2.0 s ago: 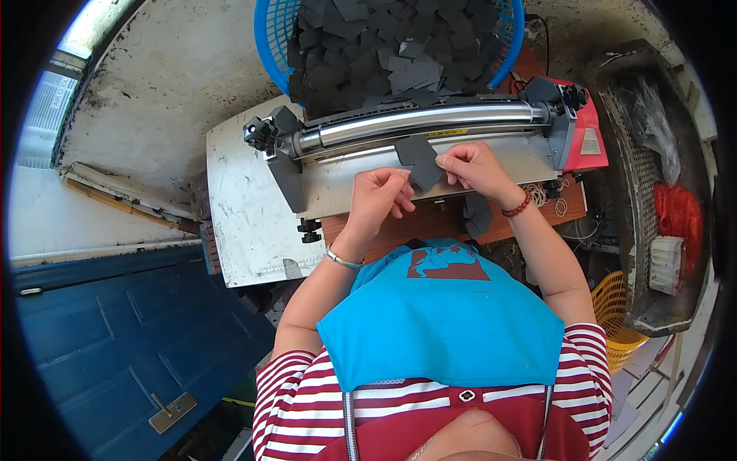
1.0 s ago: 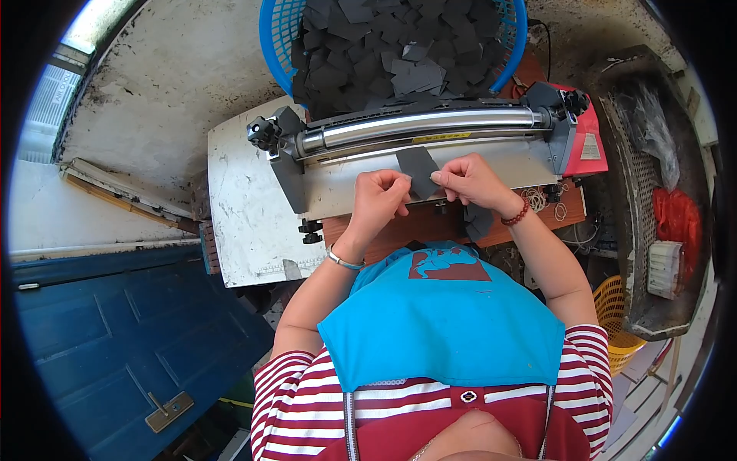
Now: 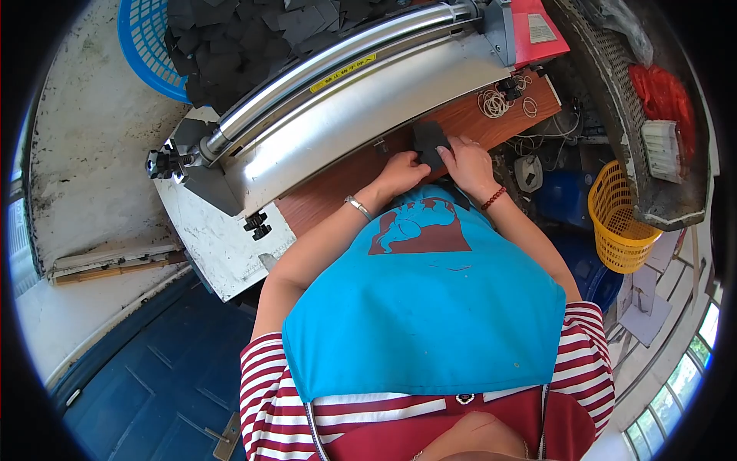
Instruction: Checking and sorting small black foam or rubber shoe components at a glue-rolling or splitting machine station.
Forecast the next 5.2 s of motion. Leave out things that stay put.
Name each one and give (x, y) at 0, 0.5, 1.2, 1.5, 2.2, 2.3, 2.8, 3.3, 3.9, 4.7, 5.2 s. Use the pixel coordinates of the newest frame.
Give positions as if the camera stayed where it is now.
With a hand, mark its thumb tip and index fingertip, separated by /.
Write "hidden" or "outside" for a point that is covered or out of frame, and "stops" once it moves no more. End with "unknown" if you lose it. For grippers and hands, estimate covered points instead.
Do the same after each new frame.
stack of black foam pieces: (430, 143) (425, 144) (434, 142) (435, 145) (421, 124) (408, 116) (331, 131) (320, 128) (315, 128) (305, 133) (309, 127)
left hand: (425, 170)/(423, 170) (422, 171)/(411, 164) (429, 143)/(427, 133) (445, 139)/(444, 137) (417, 120)/(417, 108) (401, 112)/(400, 97) (325, 127)/(333, 119) (311, 125)/(314, 104) (305, 127)/(304, 114) (297, 129)/(288, 117) (297, 127)/(290, 114)
right hand: (442, 151)/(448, 145) (436, 151)/(439, 146) (451, 146)/(443, 133) (460, 147)/(441, 141) (440, 120)/(422, 119) (431, 118)/(417, 119) (397, 96)/(419, 112) (357, 111)/(375, 127) (358, 126)/(374, 138) (370, 116)/(390, 128) (353, 112)/(376, 123)

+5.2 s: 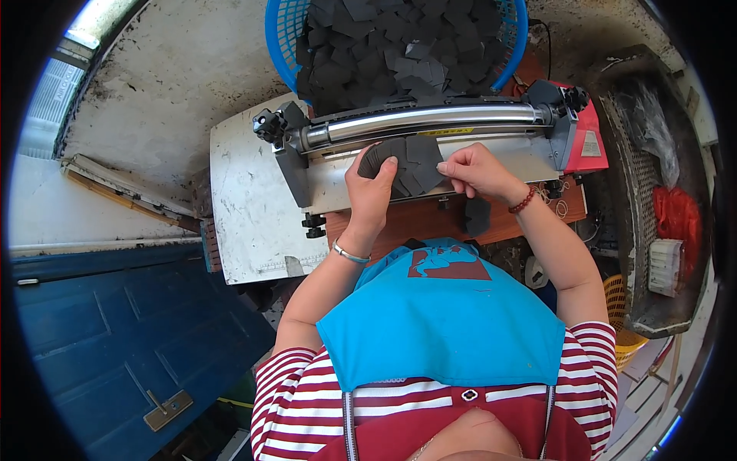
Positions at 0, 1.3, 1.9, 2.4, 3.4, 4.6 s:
left hand: (393, 160)/(389, 147) (398, 159)/(406, 151) (395, 160)/(392, 148) (394, 155)/(394, 145) (390, 155)/(398, 151) (397, 158)/(403, 153)
right hand: (439, 168)/(451, 184) (436, 168)/(443, 182) (441, 169)/(452, 185) (434, 158)/(446, 178) (447, 150)/(458, 169) (434, 166)/(444, 179)

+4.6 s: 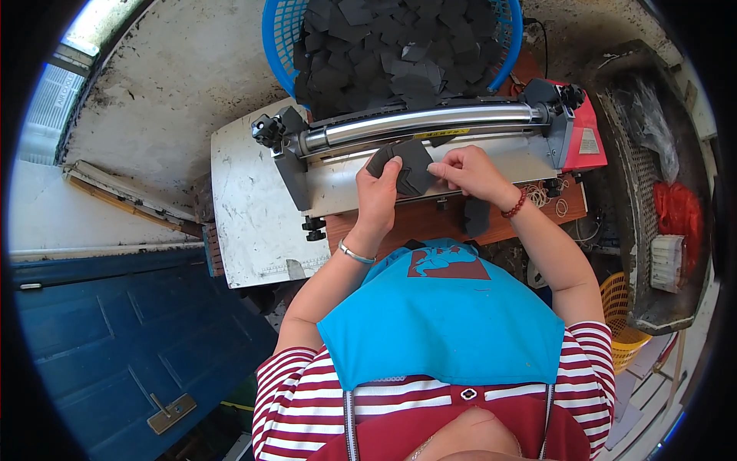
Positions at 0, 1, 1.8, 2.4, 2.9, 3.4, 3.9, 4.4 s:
stack of black foam pieces: (404, 166) (404, 167) (394, 166) (396, 165) (403, 166) (396, 163) (412, 163) (422, 160)
left hand: (395, 160)/(401, 154) (397, 161)/(401, 154) (385, 157)/(397, 153) (394, 157)/(403, 155) (387, 154)/(398, 152) (395, 152)/(408, 146) (406, 152)/(417, 153) (406, 153)/(414, 166)
right hand: (431, 167)/(442, 180) (436, 155)/(447, 171) (448, 166)/(464, 180) (447, 158)/(461, 173) (441, 167)/(454, 179) (440, 169)/(452, 181) (428, 168)/(437, 180) (445, 161)/(444, 174)

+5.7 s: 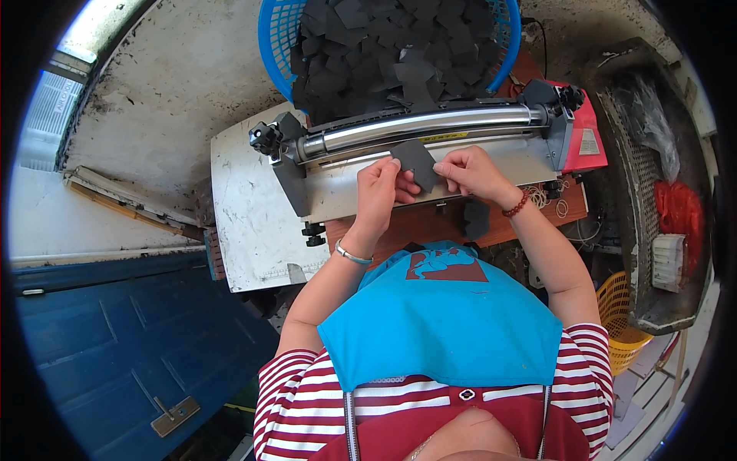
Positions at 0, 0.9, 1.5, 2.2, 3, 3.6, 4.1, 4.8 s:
stack of black foam pieces: (415, 164) (404, 167) (444, 151) hidden hidden hidden hidden hidden
stack of black foam pieces: (476, 219) (476, 219) (476, 219) (477, 217) (475, 216) (489, 224) (502, 219) (500, 200)
left hand: (395, 161)/(408, 169) (385, 165)/(398, 178) (422, 190)/(437, 191) (476, 240)/(468, 216) (474, 239)/(473, 226) (480, 221)/(482, 211) (496, 216)/(493, 210) (492, 200)/(494, 186)
right hand: (436, 166)/(444, 182) (455, 161)/(462, 175) (457, 149)/(464, 166) (476, 229)/(486, 223) (473, 225)/(481, 216) (490, 231)/(491, 219) (509, 223)/(500, 205) (500, 211)/(499, 193)

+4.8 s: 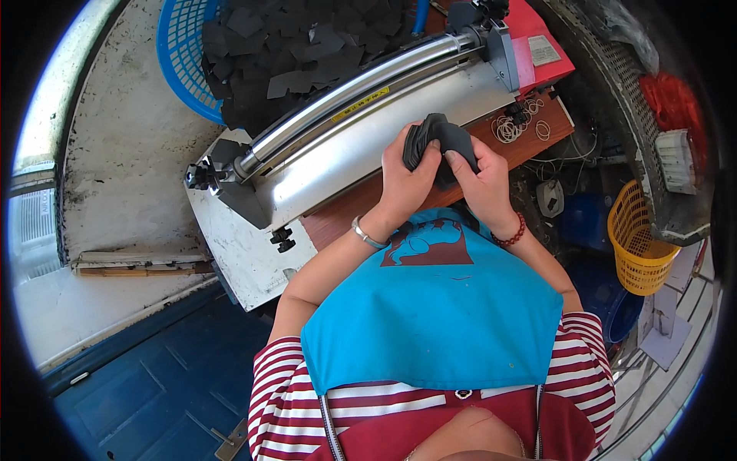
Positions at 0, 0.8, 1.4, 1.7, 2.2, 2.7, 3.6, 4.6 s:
stack of black foam pieces: (438, 146) (386, 149) (367, 148) (368, 148) (332, 157) (337, 149) (334, 151) (322, 155)
left hand: (437, 147)/(436, 131) (383, 146)/(388, 133) (371, 151)/(370, 141) (374, 152)/(369, 138) (338, 161)/(328, 143) (336, 153)/(331, 138) (330, 156)/(327, 141) (326, 153)/(328, 138)
right hand: (449, 157)/(443, 138) (431, 136)/(428, 138) (411, 136)/(410, 138) (411, 133)/(411, 138) (407, 123)/(420, 134) (382, 131)/(394, 143) (379, 129)/(393, 143) (391, 109)/(408, 120)

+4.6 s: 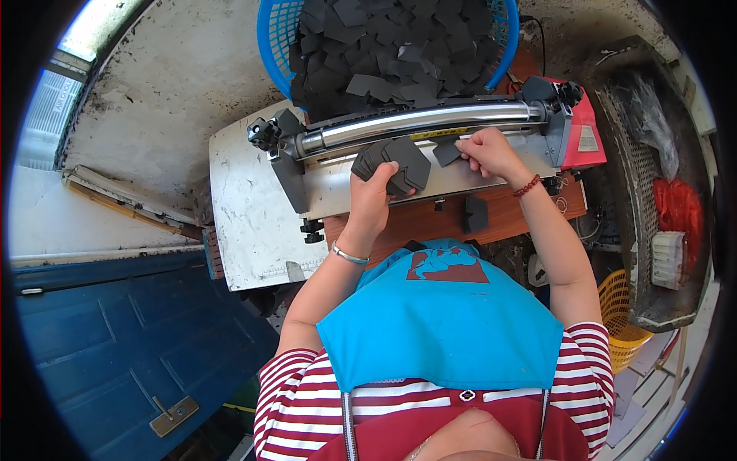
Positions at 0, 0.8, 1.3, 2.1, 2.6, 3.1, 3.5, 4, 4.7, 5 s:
stack of black foam pieces: (393, 166) (397, 162) (403, 161) (402, 160) (401, 162) (398, 164) (402, 160) (395, 161) (414, 159) (402, 161)
left hand: (395, 165)/(400, 153) (401, 161)/(402, 148) (410, 163)/(412, 151) (401, 159)/(406, 154) (399, 159)/(406, 153) (395, 160)/(401, 156) (403, 159)/(407, 151) (397, 159)/(400, 154) (422, 157)/(424, 149) (407, 154)/(416, 146)
right hand: (455, 149)/(465, 163) (439, 161)/(450, 176) (432, 163)/(443, 178) (437, 157)/(448, 173) (451, 147)/(461, 165) (455, 160)/(467, 177) (435, 164)/(446, 180) (457, 157)/(469, 173) (446, 153)/(457, 169) (456, 162)/(468, 175)

